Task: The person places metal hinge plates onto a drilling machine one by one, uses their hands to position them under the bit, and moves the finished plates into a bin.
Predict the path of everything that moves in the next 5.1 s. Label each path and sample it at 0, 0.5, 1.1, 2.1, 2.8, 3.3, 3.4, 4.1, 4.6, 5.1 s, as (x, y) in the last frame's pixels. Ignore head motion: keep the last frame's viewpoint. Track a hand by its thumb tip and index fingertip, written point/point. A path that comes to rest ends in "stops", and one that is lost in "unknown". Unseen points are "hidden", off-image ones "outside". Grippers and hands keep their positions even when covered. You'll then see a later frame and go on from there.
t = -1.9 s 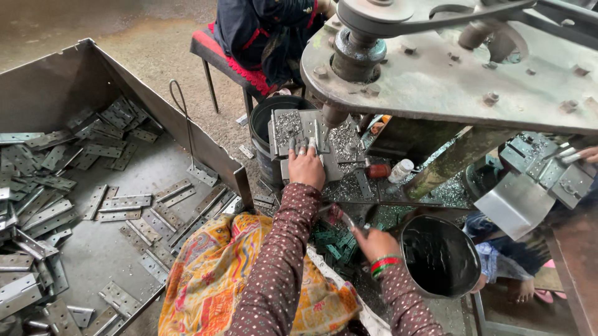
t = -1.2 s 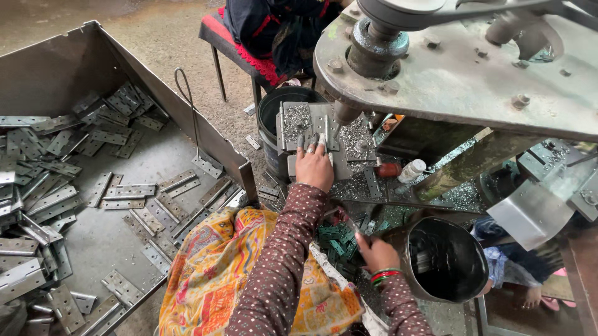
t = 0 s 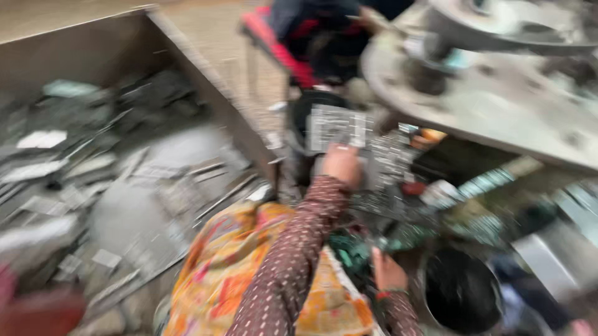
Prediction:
drill press lever handle: (371, 243) (379, 229) hidden (378, 233) (364, 232) (365, 233) (363, 234) (358, 239) (362, 237) (364, 234)
steel hinge plate: hidden hidden (32, 197) (176, 188) (352, 171) (351, 163) (351, 163) (349, 155) (350, 153) (351, 140)
left hand: (358, 162)/(356, 161) (161, 221)/(156, 210) (70, 197)/(64, 194) (172, 206)/(177, 193) (354, 203)/(346, 182) (350, 181)/(345, 169) (351, 181)/(345, 169) (347, 178)/(344, 166) (349, 171)/(346, 162) (348, 160)/(345, 155)
right hand: (376, 250)/(377, 258) (349, 235)/(354, 244) (250, 213)/(260, 220) (385, 237)/(387, 252) (375, 242)/(381, 259) (374, 242)/(382, 259) (373, 244)/(381, 260) (366, 246)/(371, 260) (371, 244)/(380, 264) (374, 243)/(380, 262)

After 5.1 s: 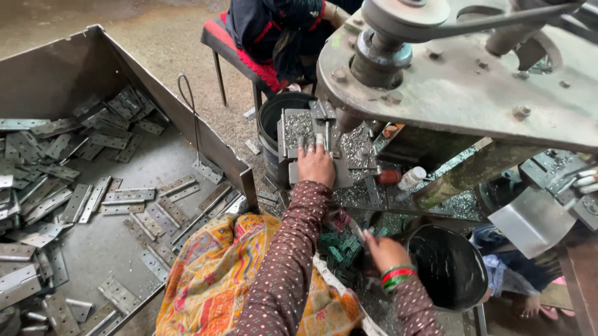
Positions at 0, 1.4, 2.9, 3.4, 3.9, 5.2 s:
drill press lever handle: (356, 229) (354, 226) (351, 235) (355, 229) (356, 230) (370, 226)
steel hinge plate: (327, 138) (337, 187) (330, 159) (329, 150) (329, 149) (324, 129)
left hand: (327, 159)/(323, 154) (332, 206)/(332, 192) (332, 186)/(329, 181) (329, 174)/(329, 173) (326, 171)/(325, 170) (301, 219)/(299, 204)
right hand: (367, 236)/(376, 253) (363, 230)/(374, 249) (359, 242)/(368, 255) (367, 235)/(375, 252) (367, 235)/(375, 250) (380, 233)/(386, 248)

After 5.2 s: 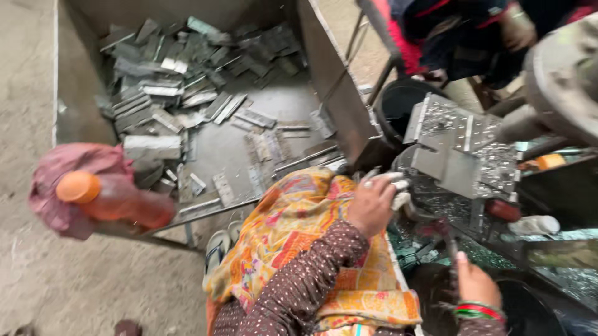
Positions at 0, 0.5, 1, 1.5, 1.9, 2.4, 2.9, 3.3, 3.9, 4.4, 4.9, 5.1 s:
drill press lever handle: (452, 245) (462, 245) (463, 247) (448, 240) (442, 241) (442, 238) (423, 242) (432, 242) (431, 242) (435, 239) (443, 237) (427, 247)
steel hinge plate: hidden hidden (285, 148) (330, 140) (438, 159) (453, 169) (451, 154) (456, 146) (454, 148) (457, 138) stops
left hand: (402, 200)/(407, 185) (294, 170)/(286, 154) (276, 155)/(274, 151) (325, 154)/(324, 140) (426, 188)/(443, 168) (445, 195)/(440, 179) (440, 175)/(440, 166) (448, 164)/(445, 159) (440, 171)/(439, 163) (444, 159)/(440, 156) stops
right hand: (463, 256)/(458, 274) (472, 254)/(469, 272) (472, 254)/(475, 271) (461, 250)/(457, 270) (452, 249)/(451, 269) (451, 248)/(452, 267) (431, 255)/(432, 271) (443, 252)/(443, 270) (439, 255)/(441, 274) (443, 252)/(444, 271) (452, 250)/(450, 272) (438, 258)/(438, 274)

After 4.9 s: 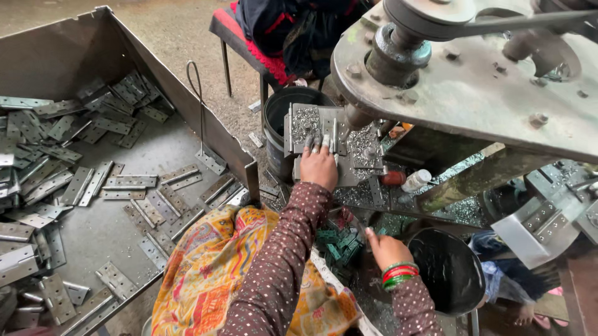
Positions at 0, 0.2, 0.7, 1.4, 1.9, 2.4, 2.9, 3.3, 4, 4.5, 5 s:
drill press lever handle: (360, 224) (352, 238) (354, 237) (359, 229) (353, 230) (356, 227) (356, 228) (353, 236) (357, 229) (357, 234) (354, 238)
steel hinge plate: (334, 135) (333, 135) (332, 126) (345, 191) (310, 175) (306, 172) (333, 154) (333, 156) (333, 142) (332, 137) (334, 130)
left hand: (329, 162)/(328, 163) (329, 161)/(328, 160) (330, 152)/(329, 150) (333, 202)/(333, 189) (338, 190)/(341, 173) (322, 196)/(315, 173) (343, 169)/(333, 156) (335, 175)/(331, 166) (334, 164)/(330, 160) (335, 165)/(330, 161) (340, 171)/(338, 169)
right hand: (370, 233)/(377, 251) (363, 245)/(370, 257) (363, 244)/(369, 254) (367, 233)/(376, 250) (364, 232)/(371, 248) (365, 231)/(371, 248) (365, 238)/(373, 251) (363, 241)/(370, 261) (367, 238)/(374, 254) (367, 241)/(374, 255) (359, 245)/(365, 257)

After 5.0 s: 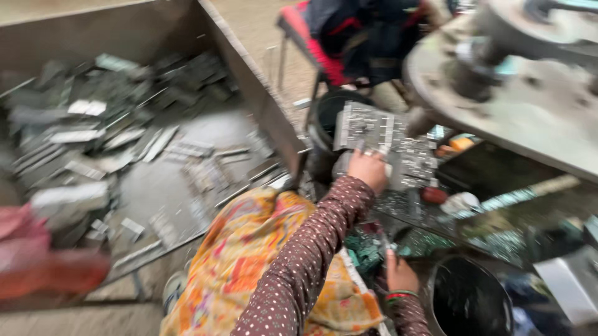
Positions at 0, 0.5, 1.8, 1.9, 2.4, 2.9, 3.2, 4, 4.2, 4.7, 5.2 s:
drill press lever handle: (384, 243) (402, 237) (392, 233) (393, 234) (394, 235) (389, 238) (385, 243) (386, 242) (382, 243) (385, 239) (387, 245)
steel hinge plate: hidden hidden (324, 161) (346, 158) (368, 167) (384, 158) (384, 160) (384, 142) stops
left hand: (385, 172)/(382, 169) (225, 185)/(218, 166) (310, 166)/(307, 151) (339, 162)/(330, 150) (378, 192)/(372, 176) (384, 180)/(379, 168) (381, 179)/(377, 170) (379, 162)/(376, 163) stops
right hand: (388, 250)/(392, 264) (413, 243)/(417, 262) (401, 240)/(408, 259) (402, 240)/(408, 259) (402, 242)/(410, 260) (394, 249)/(402, 263) (392, 252)/(400, 266) (393, 251)/(398, 268) (390, 252)/(395, 268) (391, 250)/(397, 267) (392, 251)/(402, 273)

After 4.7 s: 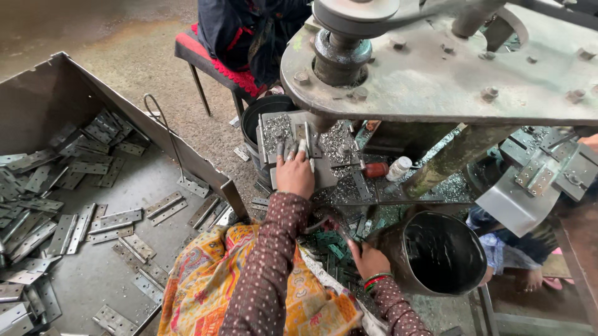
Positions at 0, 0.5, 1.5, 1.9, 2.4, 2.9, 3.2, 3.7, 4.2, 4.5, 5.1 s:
steel hinge plate: (307, 139) (309, 143) (316, 169) (313, 179) (302, 175) (311, 162) (312, 163) (311, 154) (307, 143) (308, 141) (306, 134)
left hand: (306, 165)/(306, 167) (308, 165)/(308, 168) (316, 200)/(314, 199) (315, 181)/(309, 183) (305, 191)/(296, 173) (317, 180)/(311, 173) (316, 180)/(312, 177) (313, 171)/(311, 168) (308, 165)/(308, 163) (309, 168)/(310, 167) (301, 192)/(298, 185)

